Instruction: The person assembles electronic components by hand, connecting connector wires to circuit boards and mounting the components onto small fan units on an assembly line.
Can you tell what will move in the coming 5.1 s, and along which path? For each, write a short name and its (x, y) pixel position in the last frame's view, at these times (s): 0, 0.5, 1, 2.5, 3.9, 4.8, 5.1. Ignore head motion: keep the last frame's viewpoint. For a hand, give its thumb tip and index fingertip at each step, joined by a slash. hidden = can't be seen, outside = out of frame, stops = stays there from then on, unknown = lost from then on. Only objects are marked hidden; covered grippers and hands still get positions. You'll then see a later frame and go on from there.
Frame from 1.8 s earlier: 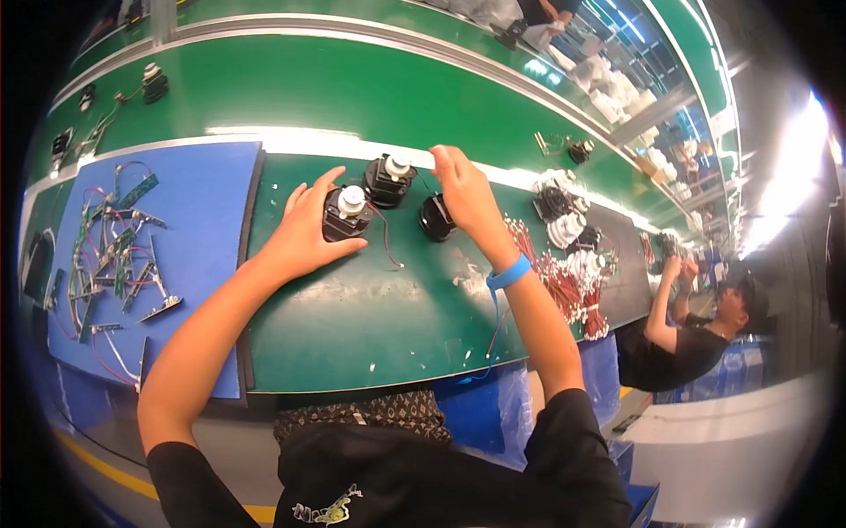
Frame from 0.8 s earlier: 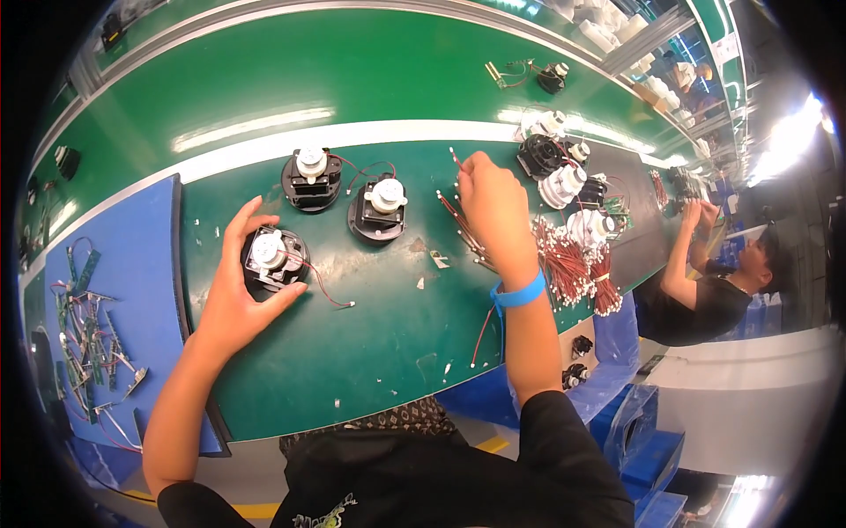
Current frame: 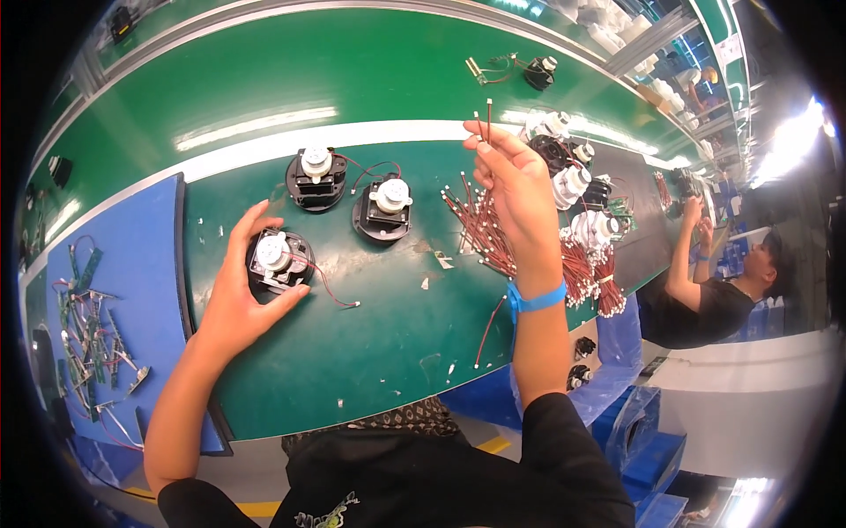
black fan unit with white motor: (278, 261) (274, 260) (278, 259) (278, 259) (279, 260) (296, 302) (296, 299)
small bunch of red connector wires: (485, 128) (506, 122) (474, 189) (348, 297) (362, 235) (343, 256) (342, 253)
left hand: (298, 293)/(264, 200) (295, 290)/(263, 202) (315, 341)/(304, 272) (366, 365)/(369, 320) (304, 298)/(251, 214) (314, 343)/(284, 241) (314, 340)/(289, 246)
right hand: (480, 142)/(469, 123) (489, 129)/(477, 120) (489, 153)/(457, 132) (327, 313)/(312, 231) (338, 240)/(338, 245) (331, 292)/(342, 293) (328, 293)/(335, 294)

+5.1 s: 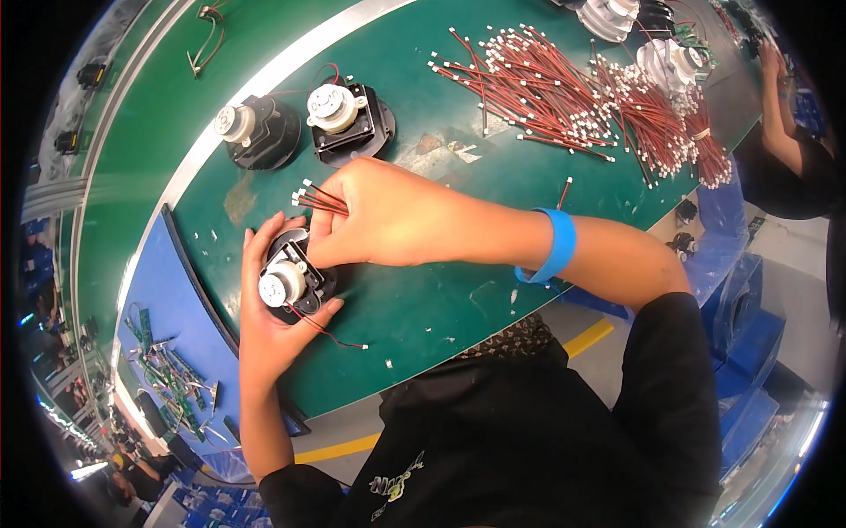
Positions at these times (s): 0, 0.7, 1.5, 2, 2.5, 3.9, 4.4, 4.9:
black fan unit with white motor: (293, 277) (293, 277) (231, 235) (218, 221) stops
black fan unit with white motor: (350, 123) (350, 123) (350, 123) (388, 129) (334, 289) (309, 275) stops
small bunch of red connector wires: (325, 201) (329, 207) (384, 31) (372, 84) (329, 147) (334, 207) (324, 222) (325, 199)
left hand: (340, 305)/(277, 215) (345, 311)/(294, 223) (269, 259)/(195, 215) (226, 279)/(167, 256) (379, 320)/(291, 222) (349, 300)/(267, 220) (343, 297)/(258, 217) (344, 299)/(267, 219)
right hand: (323, 257)/(338, 250) (322, 264)/(335, 259) (326, 67)/(359, 62) (407, 130)/(377, 79) (326, 175)/(303, 163) (326, 241)/(338, 230) (323, 251)/(340, 240) (301, 219)/(312, 216)

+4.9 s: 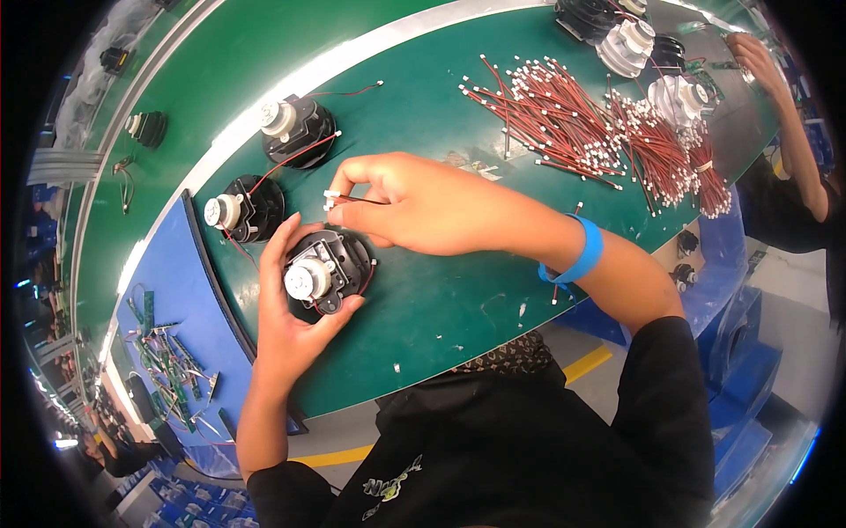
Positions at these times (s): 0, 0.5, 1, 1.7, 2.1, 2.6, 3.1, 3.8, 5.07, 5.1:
black fan unit with white motor: (325, 272) (322, 275) (319, 275) (318, 280) (317, 280) (318, 282) (341, 257) (415, 82) stops
black fan unit with white motor: (296, 131) (296, 131) (296, 131) (296, 131) (296, 131) (296, 131) (296, 131) (296, 131) (335, 226) (339, 234)
small bunch of red connector wires: (354, 201) (354, 209) (350, 236) (353, 219) (349, 229) (349, 225) (374, 202) (494, 13) (357, 297) (358, 304)
left hand: (359, 300)/(292, 215) (360, 302)/(294, 217) (356, 302)/(292, 218) (364, 308)/(299, 225) (364, 307)/(299, 225) (363, 308)/(308, 230) (378, 306)/(308, 212) (362, 281)/(325, 218) (377, 287)/(297, 204) (379, 291)/(297, 203)
right hand: (331, 217)/(339, 216) (344, 240)/(357, 237) (350, 256)/(373, 256) (352, 253)/(378, 255) (352, 261)/(371, 262) (353, 264)/(377, 261) (362, 240)/(388, 238) (452, 13)/(435, 7) (346, 299)/(374, 307) (346, 312)/(375, 319)

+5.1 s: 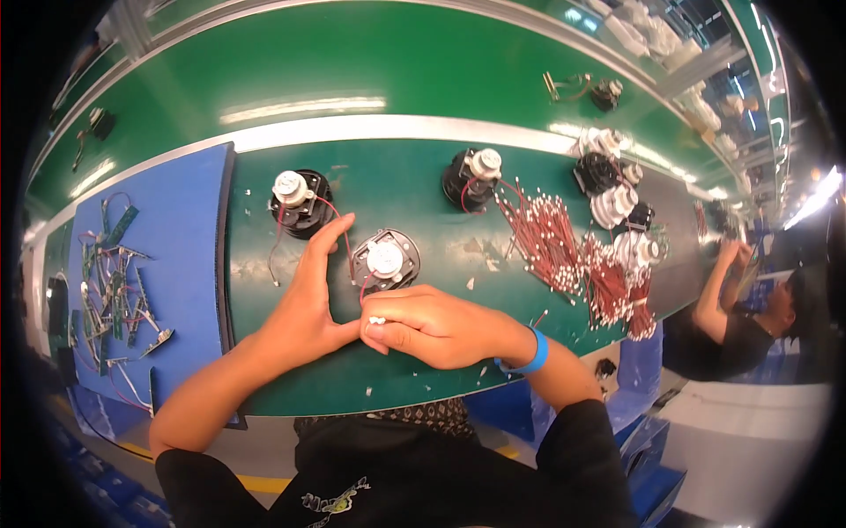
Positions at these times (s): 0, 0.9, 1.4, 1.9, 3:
black fan unit with white motor: (385, 261) (350, 288) (346, 281) (330, 282) (328, 281)
small bunch of red connector wires: (381, 321) (418, 221) (419, 244) (398, 243) (396, 241)
left hand: (376, 322)/(349, 220) (363, 324)/(350, 233) (356, 318)/(343, 229) stops
right hand: (374, 322)/(385, 339) (418, 233)/(403, 229) (394, 259)/(386, 255) (379, 278)/(382, 282) (370, 278)/(378, 280)

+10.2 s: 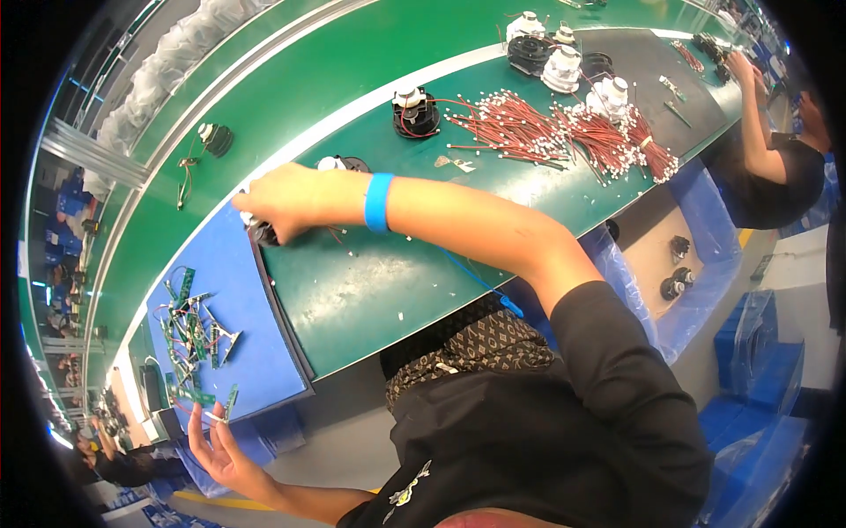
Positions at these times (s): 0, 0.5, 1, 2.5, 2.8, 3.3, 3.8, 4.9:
black fan unit with white motor: (263, 226) (436, 200) hidden (421, 187) stops
green circuit board pair with ribbon cable: (218, 407) (295, 303) (328, 258) (344, 293) (342, 298) (340, 299) (345, 298) (334, 287)
left hand: (214, 426)/(190, 413) (266, 333)/(244, 292) (290, 237)/(273, 201) (321, 251)/(340, 228) (319, 249)/(334, 227) (331, 267)/(328, 231) (315, 259)/(342, 253) (290, 236)/(343, 242)
right hand: (277, 233)/(250, 210) (447, 223)/(429, 165) (389, 219)/(381, 214) (348, 252)/(337, 243) (349, 259)/(340, 250) (346, 267)/(336, 251) (341, 272)/(326, 253) (441, 313)/(426, 280)

